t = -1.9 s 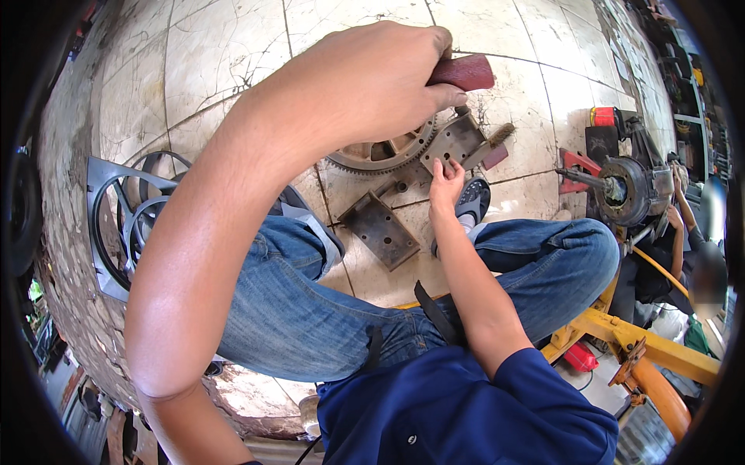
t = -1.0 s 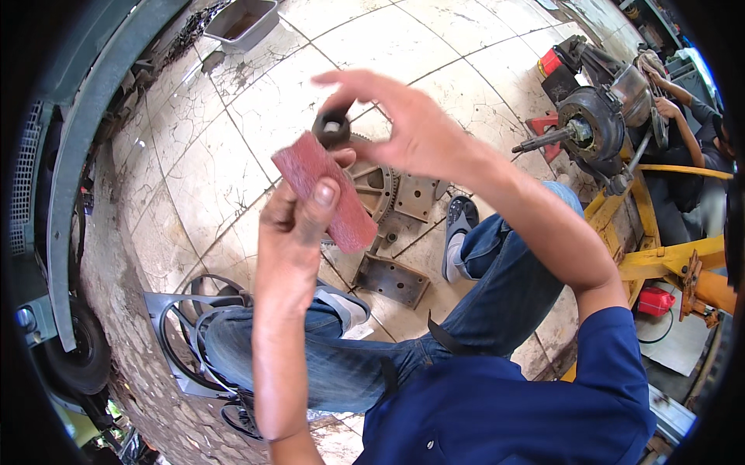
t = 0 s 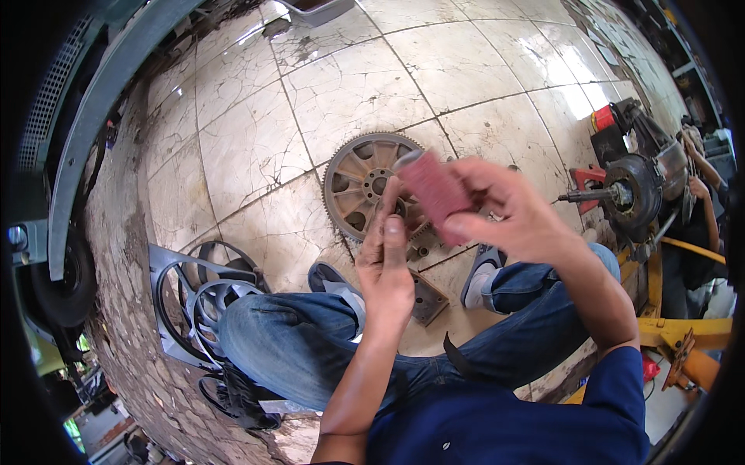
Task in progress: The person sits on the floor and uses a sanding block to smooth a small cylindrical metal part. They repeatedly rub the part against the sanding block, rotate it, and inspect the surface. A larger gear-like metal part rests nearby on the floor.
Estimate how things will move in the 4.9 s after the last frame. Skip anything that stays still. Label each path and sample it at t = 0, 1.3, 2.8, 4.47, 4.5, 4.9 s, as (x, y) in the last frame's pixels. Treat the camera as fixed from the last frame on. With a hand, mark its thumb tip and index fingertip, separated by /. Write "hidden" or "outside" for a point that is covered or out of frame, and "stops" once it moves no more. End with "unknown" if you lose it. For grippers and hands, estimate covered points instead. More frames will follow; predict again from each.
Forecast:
red sandpaper with white backing: (438, 195) (434, 192) (402, 188) (443, 167) (443, 170) (400, 183)
small cylindrical metal part: (407, 166) (420, 213) (395, 215) (415, 214) (417, 215) (405, 213)
left hand: (394, 217)/(385, 185) (434, 227)/(396, 188) (414, 226)/(385, 210) (428, 226)/(388, 187) (430, 227)/(389, 188) (420, 225)/(383, 196)
right hand: (446, 221)/(433, 178) (442, 220)/(413, 185) (418, 226)/(406, 188) (453, 196)/(431, 161) (454, 197)/(431, 161) (427, 226)/(403, 181)

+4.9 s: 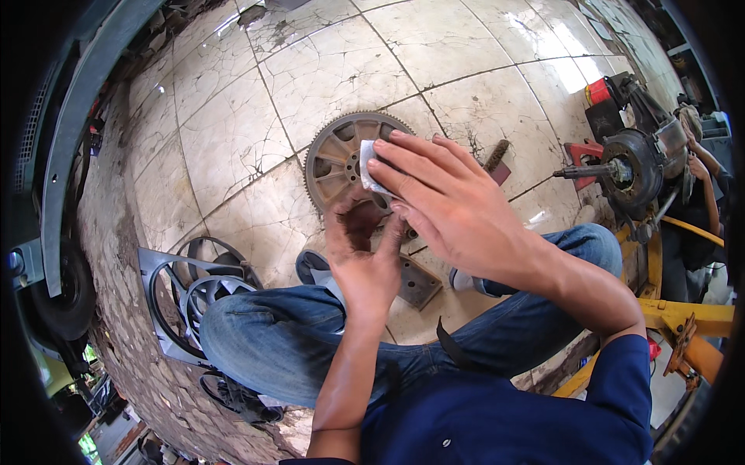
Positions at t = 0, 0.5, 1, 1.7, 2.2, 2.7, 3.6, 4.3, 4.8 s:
red sandpaper with white backing: (371, 166) (375, 169) (376, 169) (369, 169) (370, 168) (376, 167) (376, 167) (397, 169) (379, 171)
left hand: (400, 211)/(356, 182) (404, 214)/(363, 191) (404, 210)/(364, 190) (397, 207)/(357, 187) (395, 204)/(359, 184) (403, 204)/(370, 185) (391, 200)/(370, 180) stops
right hand: (405, 212)/(374, 164) (402, 214)/(375, 168) (404, 210)/(377, 169) (399, 209)/(375, 169) (399, 208)/(379, 167) (400, 204)/(380, 167) (408, 200)/(381, 167) (408, 193)/(385, 164) (399, 211)/(381, 169)

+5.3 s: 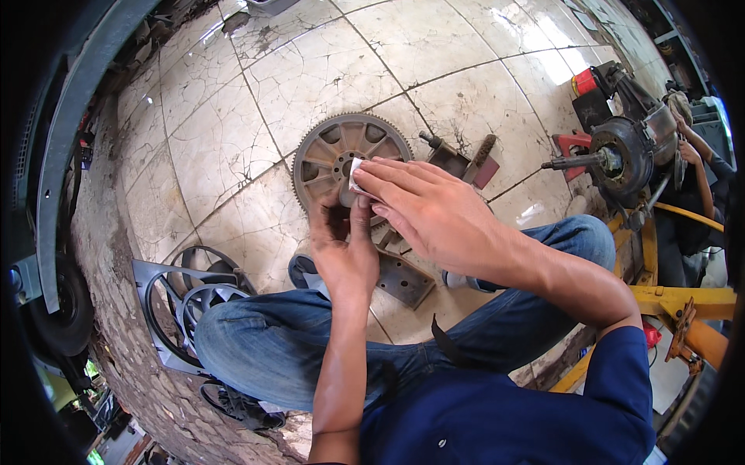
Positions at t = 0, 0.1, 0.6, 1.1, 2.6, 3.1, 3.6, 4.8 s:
red sandpaper with white backing: (359, 176) (361, 173) (357, 175) (352, 177) (349, 170) (368, 168) (366, 167) (371, 163)
small cylindrical metal part: (350, 194) (368, 202) (360, 201) (344, 197) (364, 198) (382, 202) (376, 200) (361, 186)
left hand: (371, 201)/(349, 183) (380, 204)/(362, 185) (375, 205)/(356, 187) (364, 205)/(341, 193) (378, 203)/(358, 195) (387, 205)/(362, 195) (383, 206)/(357, 191) (367, 199)/(343, 178)
right hand: (381, 210)/(365, 171) (381, 211)/(366, 173) (378, 212)/(363, 174) (378, 211)/(359, 175) (377, 206)/(358, 171) (381, 193)/(360, 162) stops

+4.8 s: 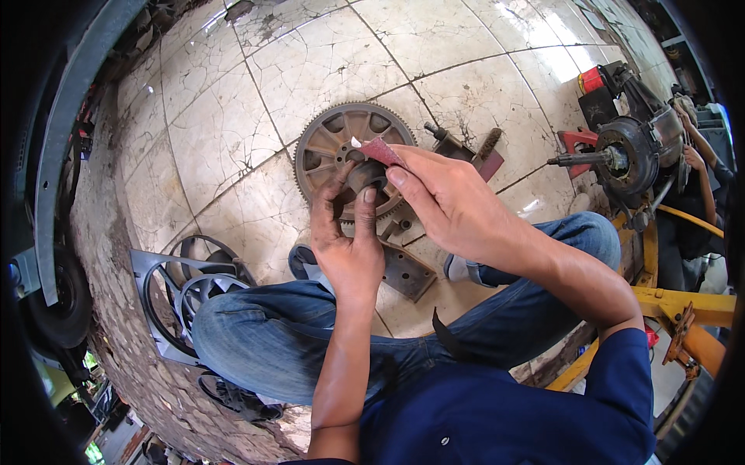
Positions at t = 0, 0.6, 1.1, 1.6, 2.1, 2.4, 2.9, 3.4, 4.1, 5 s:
red sandpaper with white backing: (378, 151) (357, 165) (353, 171) (354, 172) (367, 165) (377, 157) (371, 158) (378, 155) (359, 170) (361, 160)
small cylindrical metal part: (367, 176) (354, 190) (352, 194) (362, 198) (377, 197) (379, 193) (381, 196) (372, 181) (373, 195) (372, 185)
left hand: (373, 189)/(348, 167) (373, 193)/(351, 177) (375, 194)/(351, 189) (378, 200)/(361, 192) (383, 200)/(359, 191) (390, 194)/(363, 184) (389, 200)/(364, 180) (392, 196)/(360, 163) (391, 204)/(352, 172) (370, 196)/(356, 174)
right hand: (392, 178)/(372, 149) (382, 206)/(363, 164) (381, 208)/(357, 171) (382, 208)/(357, 166) (384, 191)/(361, 160) (393, 183)/(376, 166) (387, 185)/(367, 150) (394, 186)/(368, 150) (397, 203)/(354, 166) (392, 197)/(358, 158)

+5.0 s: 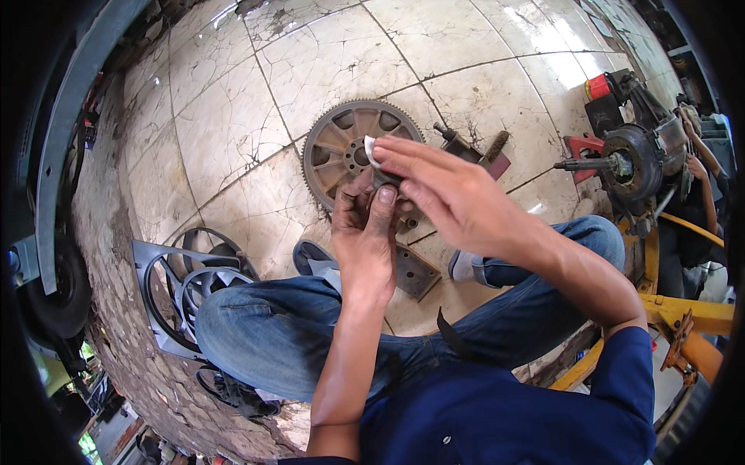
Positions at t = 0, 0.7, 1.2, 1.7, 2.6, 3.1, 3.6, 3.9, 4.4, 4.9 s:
red sandpaper with white backing: (377, 155) (381, 156) (384, 155) (384, 157) (384, 155) (386, 151) stops
small cylindrical metal part: (387, 180) (384, 181) (384, 196) (383, 192) (369, 174) (378, 174) (381, 172) (404, 183) (410, 188) (408, 193)
left hand: (385, 191)/(370, 169) (377, 192)/(365, 174) (401, 197)/(378, 178) (402, 194)/(371, 172) (392, 197)/(357, 178) (396, 200)/(369, 177) (406, 197)/(367, 178) (406, 200)/(385, 174) (419, 197)/(389, 173) (420, 198)/(390, 174)
right hand: (406, 193)/(375, 153) (396, 192)/(376, 156) (400, 186)/(380, 155) (404, 177)/(376, 154) (406, 178)/(384, 163) (403, 172)/(382, 161) (405, 171)/(396, 188) (409, 167)/(390, 171) (406, 164)/(389, 168) (408, 173)/(387, 161)

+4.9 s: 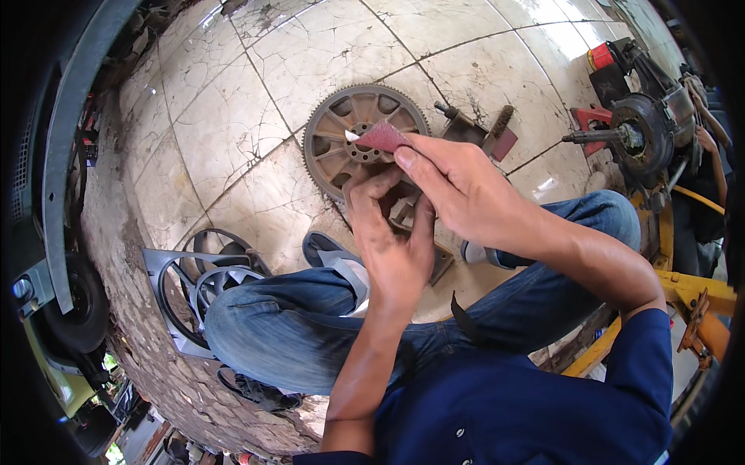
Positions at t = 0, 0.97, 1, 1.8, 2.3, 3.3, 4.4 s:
red sandpaper with white backing: (382, 137) (400, 134) (400, 133) (394, 132) (389, 128) (393, 132) (371, 155)
small cylindrical metal part: (406, 178) (427, 171) (420, 165) (401, 156) (402, 155) (397, 151) (391, 182)
left hand: (419, 182)/(385, 160) (423, 181)/(385, 164) (428, 185)/(392, 166) (419, 177)/(382, 163) (421, 173)/(381, 159) (416, 170)/(373, 153) (387, 180)/(384, 157)
right hand: (401, 158)/(381, 146) (412, 151)/(395, 151) (412, 148)/(393, 149) (410, 150)/(385, 135) (407, 144)/(390, 139) (412, 159)/(388, 133) (403, 195)/(364, 154)

